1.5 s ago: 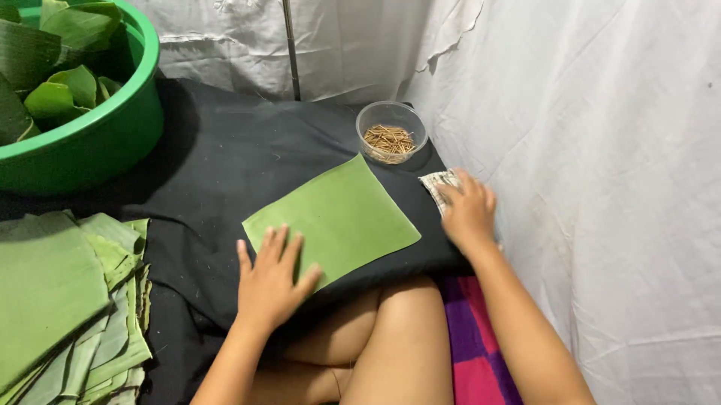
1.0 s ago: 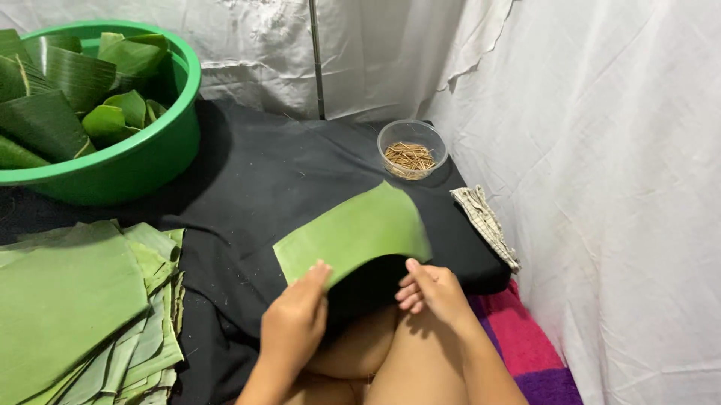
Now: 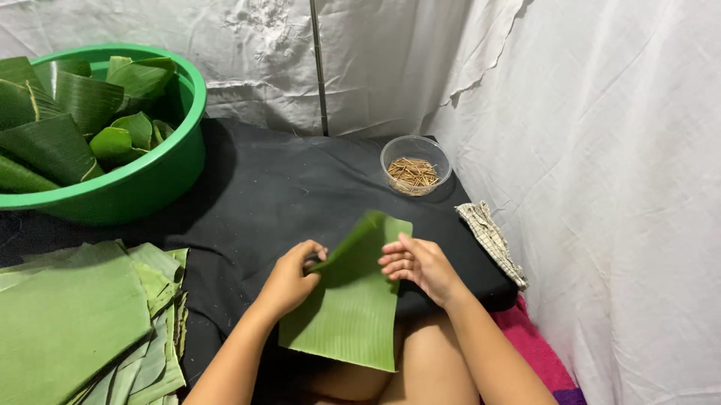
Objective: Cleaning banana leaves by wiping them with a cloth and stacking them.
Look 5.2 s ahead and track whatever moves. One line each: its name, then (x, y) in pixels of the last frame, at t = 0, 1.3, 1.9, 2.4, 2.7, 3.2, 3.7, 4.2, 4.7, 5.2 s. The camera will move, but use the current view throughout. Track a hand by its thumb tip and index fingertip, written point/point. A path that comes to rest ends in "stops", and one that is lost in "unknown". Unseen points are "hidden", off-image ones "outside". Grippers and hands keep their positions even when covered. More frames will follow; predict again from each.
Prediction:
smooth green banana leaf: (347, 292) (352, 282) (350, 278) (358, 280) (359, 281) (368, 276) (378, 270) (375, 284) (376, 289) (384, 261)
left hand: (315, 276)/(325, 259) (322, 265)/(329, 246) (312, 261)/(317, 244) (308, 259)/(302, 237) (315, 251)/(312, 251) (312, 262)/(318, 244) (314, 241)/(326, 230) (342, 276)/(360, 244) (345, 364)/(372, 303) (359, 303)/(348, 264)
right hand: (401, 236)/(382, 249) (377, 270)/(374, 261) (377, 256)/(376, 247) (365, 278)/(376, 263) (335, 266)/(370, 279) (339, 299)/(370, 281) (362, 338)/(353, 267) (368, 298)/(358, 278) (381, 332)/(403, 309) (381, 288)/(407, 281)

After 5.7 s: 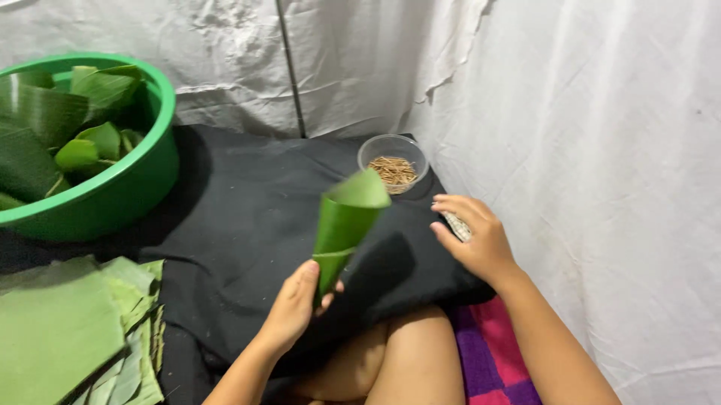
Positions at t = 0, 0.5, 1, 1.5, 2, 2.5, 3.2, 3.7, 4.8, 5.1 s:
smooth green banana leaf: (345, 228) (333, 206) (355, 206) (347, 220) (345, 228) (321, 181) (331, 189) (331, 190) (325, 190) (321, 189)
checkered cloth: (460, 226) (468, 208) (446, 232) (431, 229) stops
left hand: (314, 263)/(335, 279) (341, 241)/(348, 229) (371, 236)/(332, 218) (361, 235)/(329, 215) (369, 244)/(349, 238) (341, 180)/(326, 183) (347, 194)/(336, 199) (348, 196)/(338, 201) (344, 194)/(334, 200) (340, 193)/(330, 200)
right hand: (435, 225)/(433, 210) (477, 229)/(465, 210) (403, 244)/(395, 231) (391, 244)/(387, 222) (385, 244)/(382, 223) (403, 175)/(398, 170) (391, 178)/(386, 175) (391, 175)/(387, 174) (388, 168)/(385, 162) (395, 166)/(394, 152)

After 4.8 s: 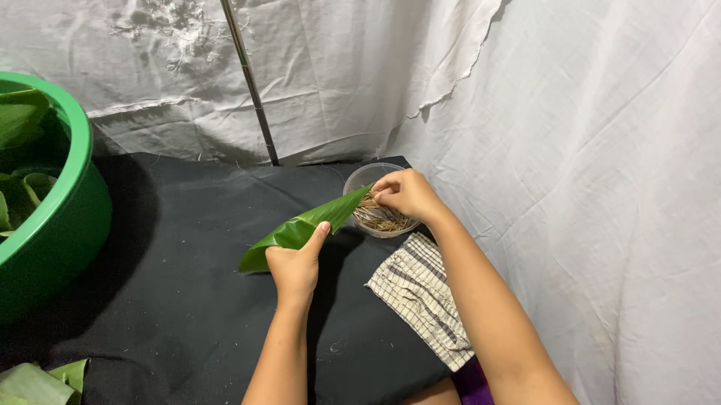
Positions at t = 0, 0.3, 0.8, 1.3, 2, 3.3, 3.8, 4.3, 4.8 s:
smooth green banana leaf: (302, 228) (297, 226) (297, 234) (301, 233) (309, 230) stops
thin wooden pin: hidden hidden hidden (338, 227) (349, 217) (351, 226) (352, 223) (352, 228) (343, 237)
left hand: (325, 233)/(313, 239) (319, 231)/(307, 238) (330, 227)/(317, 232) (337, 225)/(325, 227) (347, 235)/(331, 230) (346, 236)/(336, 238) (348, 235)/(331, 239) (347, 240)/(336, 241) (344, 239)/(329, 232)
right hand: (377, 200)/(372, 191) (385, 198)/(382, 179) (346, 201)/(350, 191) (335, 213)/(339, 212) (348, 202)/(348, 202) (351, 212)/(353, 210) (354, 210)/(356, 209) (354, 214)/(354, 212) (348, 222)/(348, 218)

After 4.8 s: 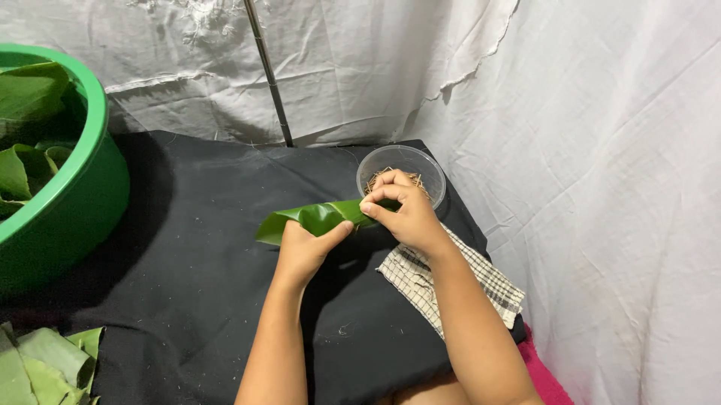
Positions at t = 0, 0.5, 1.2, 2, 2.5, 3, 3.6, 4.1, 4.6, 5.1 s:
smooth green banana leaf: (324, 218) (329, 211) (285, 199) (305, 200) (365, 261) (294, 215) (300, 213) (298, 223) (293, 209) (300, 210)
thin wooden pin: (358, 224) (347, 225) hidden hidden hidden hidden hidden hidden (283, 212) (270, 216)
left hand: (359, 226)/(344, 218) (326, 211)/(314, 211) (284, 194)/(278, 189) (193, 220)/(267, 174) (354, 216)/(345, 202) (273, 201)/(257, 188) (267, 194)/(249, 185) (272, 207)/(256, 193) (229, 214)/(250, 199) (235, 218)/(214, 225)
right hand: (364, 208)/(364, 204) (384, 204)/(384, 185) (351, 208)/(354, 191) (377, 181)/(383, 167) (349, 206)/(350, 189) (329, 237)/(324, 199) (334, 218)/(336, 211) (357, 219)/(324, 218) (330, 228)/(328, 218) (363, 212)/(340, 187)

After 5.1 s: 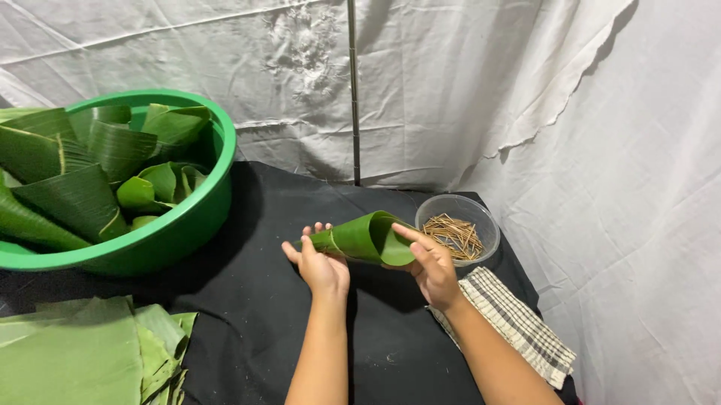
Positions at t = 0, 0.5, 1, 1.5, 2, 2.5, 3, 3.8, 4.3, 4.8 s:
smooth green banana leaf: (360, 239) (366, 237) (199, 162) (156, 177) stops
checkered cloth: (509, 324) (509, 324) (509, 324) (509, 324) (509, 324) (509, 324) (509, 324) (509, 324) (404, 284) (296, 354)
ribbed green banana leaf: (62, 360) (62, 360) (62, 360) (62, 360) (62, 360) outside outside (341, 383) (340, 398) (340, 398)
left hand: (303, 239)/(283, 244) (343, 226)/(316, 220) (181, 179)/(165, 145) (167, 201)/(152, 174) (1, 397)/outside outside outside (299, 387)/(290, 358) (302, 385)/(290, 356) (301, 394)/(283, 364)
right hand: (417, 247)/(398, 223) (419, 238)/(416, 197) (244, 174)/(238, 131) (181, 187)/(178, 152) (163, 359)/(157, 351) (106, 402)/(98, 376) (238, 324)/(221, 319) (460, 352)/(460, 325) (421, 311)/(411, 295) (297, 380)/(286, 342)

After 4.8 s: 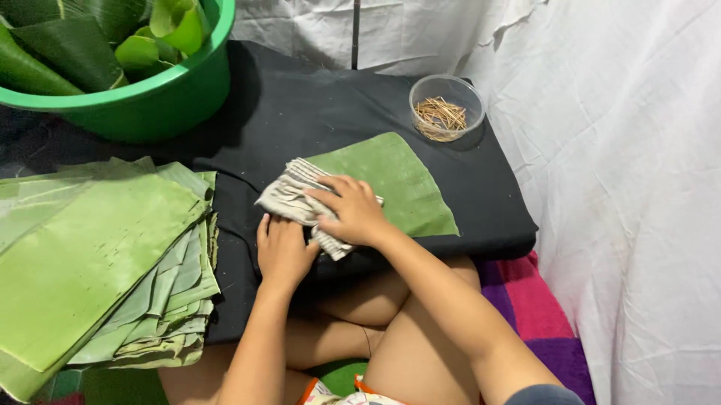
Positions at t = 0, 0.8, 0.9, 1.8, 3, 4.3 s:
checkered cloth: (315, 206) (304, 181) (317, 175) (334, 195) (406, 192) (378, 183)
left hand: (321, 239)/(302, 218) (325, 233)/(306, 219) (326, 233)/(309, 219) (310, 226)/(305, 220) stops
right hand: (319, 222)/(308, 194) (312, 188)/(285, 177) (321, 181)/(297, 167) (336, 207)/(323, 193) (400, 202)/(395, 176) (374, 186)/(375, 170)

